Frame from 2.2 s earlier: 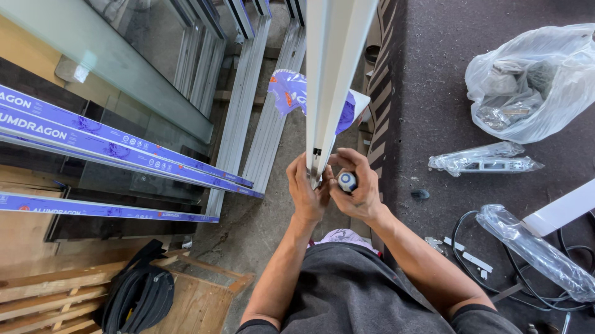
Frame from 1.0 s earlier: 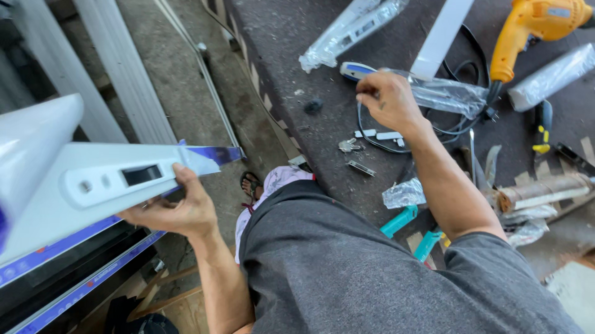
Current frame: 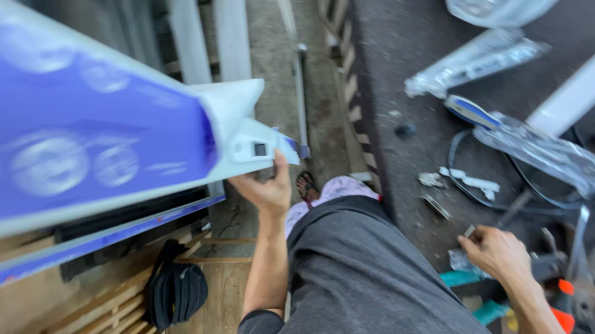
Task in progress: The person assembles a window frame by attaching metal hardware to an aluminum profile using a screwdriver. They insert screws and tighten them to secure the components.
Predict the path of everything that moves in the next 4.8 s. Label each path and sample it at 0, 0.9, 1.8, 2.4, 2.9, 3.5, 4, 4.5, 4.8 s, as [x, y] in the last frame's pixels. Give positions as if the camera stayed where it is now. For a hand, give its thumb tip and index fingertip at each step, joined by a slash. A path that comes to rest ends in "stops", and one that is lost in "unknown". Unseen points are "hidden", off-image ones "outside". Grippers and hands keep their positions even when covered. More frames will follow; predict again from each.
white aluminum profile with purple film: [218, 144] [219, 124] [234, 100] [303, 52] [309, 48] [313, 53] [291, 80] [274, 84] [269, 89]
small screw: [470, 231] [354, 157] hidden hidden hidden hidden hidden hidden hidden
left hand: [277, 152]/[237, 151] [276, 144]/[253, 145] [281, 141]/[249, 147] [294, 133]/[257, 135] [296, 132]/[259, 141] [297, 133]/[261, 142] [291, 138]/[260, 140] stops
right hand: [461, 238]/[470, 240] [359, 162]/[354, 161] [286, 141]/[281, 136] [293, 130]/[293, 126] [295, 126]/[294, 123] [292, 130]/[288, 120] [282, 136]/[279, 128] [287, 139]/[286, 135] [287, 143]/[285, 136]

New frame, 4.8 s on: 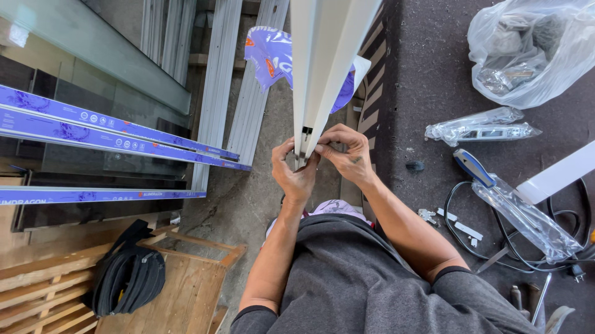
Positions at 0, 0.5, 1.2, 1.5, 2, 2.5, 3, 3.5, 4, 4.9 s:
white aluminum profile with purple film: [316, 97] [300, 99] [266, 112] [244, 118] [247, 121] [253, 127] [259, 125] [265, 123] [274, 119] [273, 101]
blue and white screwdriver: [488, 182] [488, 182] [488, 182] [488, 182] [489, 173] [511, 174] [399, 158] [396, 161] [386, 174] [391, 159]
right hand: [315, 149]/[317, 142] [317, 146]/[318, 142] [353, 157]/[352, 151] [456, 180]/[456, 170] [463, 171]/[467, 149] [544, 185]/[566, 175] [447, 165]/[455, 153] [442, 171]/[452, 157] [431, 175]/[422, 168] [442, 164]/[432, 150]

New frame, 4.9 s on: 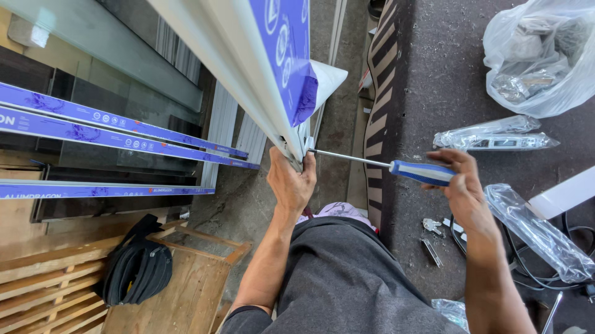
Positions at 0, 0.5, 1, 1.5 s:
white aluminum profile with purple film: [279, 107] [283, 106] [286, 101] [297, 99]
right hand: [450, 175]/[440, 160] [444, 176]/[446, 163] [443, 168]/[436, 161] [436, 178]/[442, 164]

